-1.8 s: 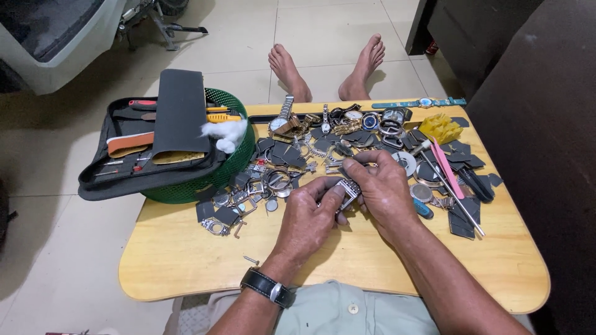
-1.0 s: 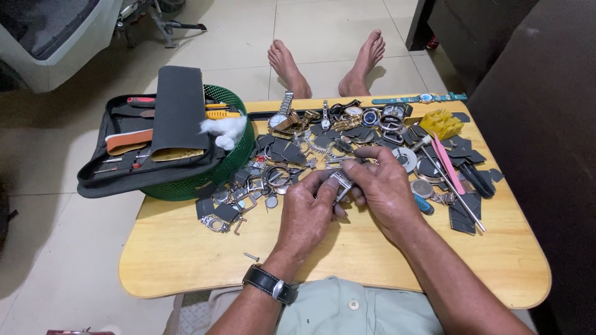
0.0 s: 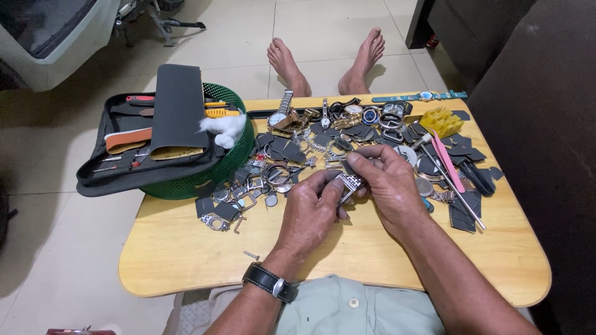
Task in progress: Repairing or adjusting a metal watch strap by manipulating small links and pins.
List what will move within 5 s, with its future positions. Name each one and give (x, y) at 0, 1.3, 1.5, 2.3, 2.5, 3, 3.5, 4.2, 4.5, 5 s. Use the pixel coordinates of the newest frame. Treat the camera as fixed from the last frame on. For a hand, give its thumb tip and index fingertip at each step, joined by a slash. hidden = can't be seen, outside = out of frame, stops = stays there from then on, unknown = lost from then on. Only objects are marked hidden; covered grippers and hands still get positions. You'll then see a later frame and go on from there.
silver watch with metal link strap: (348, 184) (351, 184) (349, 186) (343, 182) (339, 176) (344, 182) (346, 188) stops
small dark sandpaper piece: (349, 167) (350, 167) (347, 168) (347, 172) (344, 187) (352, 173) (343, 177) (350, 167) (346, 170) (343, 169)
right hand: (350, 157)/(357, 154) (351, 157)/(358, 151) (349, 157)/(358, 151) (351, 160)/(358, 153) (340, 171)/(351, 154) (353, 161)/(362, 154) (342, 164)/(355, 154) (354, 158)/(362, 153) (347, 158)/(357, 155) (347, 157)/(356, 152)

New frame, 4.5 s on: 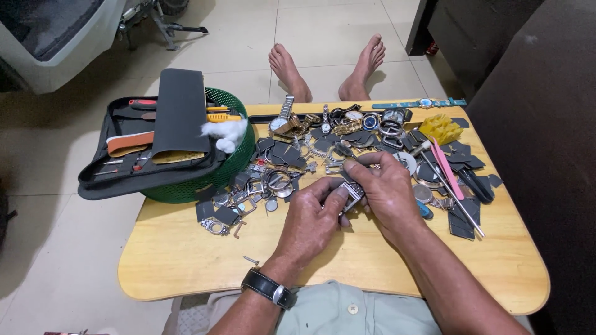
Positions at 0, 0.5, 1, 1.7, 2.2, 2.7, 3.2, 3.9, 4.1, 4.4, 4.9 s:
silver watch with metal link strap: (351, 193) (349, 192) (346, 190) (349, 191) (346, 194) (339, 186) (338, 184) (340, 187) (343, 186) (343, 189) (347, 195)
left hand: (344, 191)/(352, 186) (341, 191)/(350, 185) (338, 189)/(345, 183) (342, 191)/(349, 191) (339, 190)/(347, 190) (331, 187)/(338, 183) (332, 184)/(338, 180) (333, 185)/(341, 183) (333, 185)/(340, 184) (335, 187)/(342, 185) (341, 189)/(348, 189)
right hand: (348, 163)/(358, 160) (348, 162)/(357, 158) (351, 164)/(360, 159) (349, 166)/(354, 161) (346, 171)/(350, 162) (342, 176)/(352, 161) (344, 175)/(356, 158) (343, 170)/(354, 158) (352, 165)/(360, 159) (351, 169)/(356, 161) (343, 169)/(355, 159)

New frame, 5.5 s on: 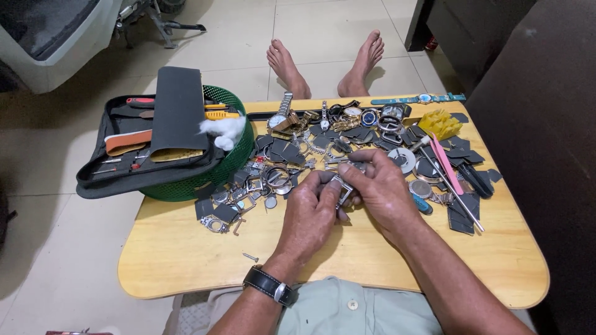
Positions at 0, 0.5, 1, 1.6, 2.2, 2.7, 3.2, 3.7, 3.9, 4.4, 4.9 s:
left hand: (334, 184)/(343, 183) (340, 189)/(344, 185) (330, 183)/(335, 179) (331, 183)/(335, 178) (329, 186)/(336, 181) (337, 188)/(343, 184) (331, 185)/(335, 179) stops
right hand: (341, 168)/(352, 158) (342, 163)/(353, 155) (342, 170)/(350, 155) (339, 168)/(354, 153) (328, 173)/(339, 159) (337, 167)/(350, 156) (344, 173)/(346, 149) (343, 169)/(349, 152) (338, 171)/(348, 154) (340, 167)/(343, 162) (340, 171)/(348, 157)

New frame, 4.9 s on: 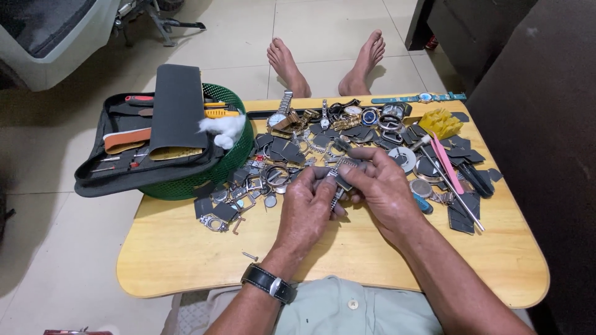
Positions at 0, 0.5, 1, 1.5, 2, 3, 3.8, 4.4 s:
silver watch with metal link strap: (339, 181) (348, 191) stops
left hand: (329, 181)/(335, 177) (341, 187)/(345, 184) (338, 185)/(343, 181) (342, 188)/(346, 182) stops
right hand: (341, 168)/(349, 154) (343, 164)/(352, 157) (339, 169)/(348, 158) (352, 160)/(357, 155) (344, 158)/(353, 155) (350, 159)/(359, 154) (344, 164)/(352, 156) (342, 163)/(354, 153)

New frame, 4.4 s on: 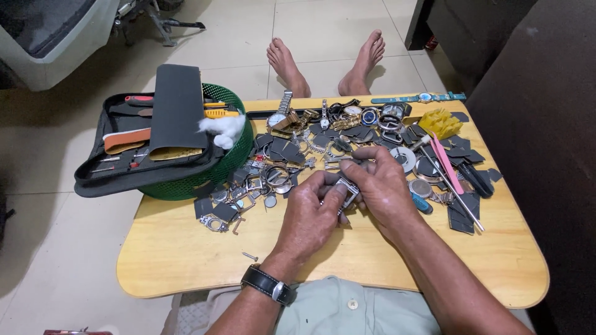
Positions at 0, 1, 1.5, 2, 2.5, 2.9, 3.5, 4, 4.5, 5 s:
silver watch with metal link strap: (347, 191) (339, 182) (338, 183) (337, 182) (339, 185) (339, 184) (341, 190) (346, 190) stops
small dark sandpaper piece: (345, 175) (342, 181) (347, 175) (342, 187) (345, 178) (350, 173) (341, 180) (347, 174) (338, 178) (343, 173)
left hand: (342, 189)/(346, 182) (330, 182)/(335, 177) (329, 182)/(334, 178) (328, 182)/(334, 180) (330, 181)/(336, 179) (329, 183)/(336, 181) (332, 186)/(339, 184) (336, 188)/(343, 186) stops

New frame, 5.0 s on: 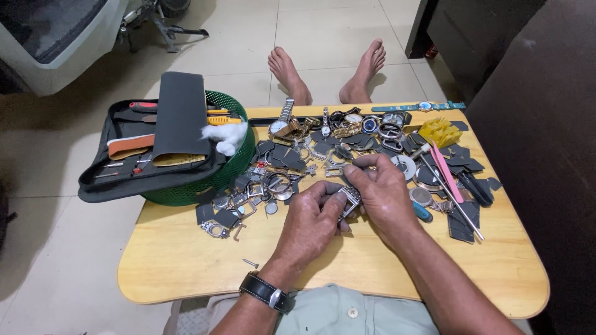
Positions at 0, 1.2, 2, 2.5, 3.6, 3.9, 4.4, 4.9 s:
silver watch with metal link strap: (349, 198) (349, 198) (348, 198) (347, 198) (344, 197) (341, 192) (340, 186) (348, 195)
left hand: (341, 197)/(348, 194) (343, 197)/(350, 199) (341, 196)/(347, 194) (340, 196)/(347, 194) (338, 194)/(342, 189) (334, 190)/(338, 185) (329, 187)/(333, 183) (339, 194)/(345, 189)
right hand: (349, 169)/(356, 162) (349, 175)/(352, 166) (343, 172)/(351, 162) (346, 169)/(354, 163) (345, 174)/(354, 164) (350, 170)/(357, 164) (339, 179)/(352, 163) (348, 166)/(356, 163)

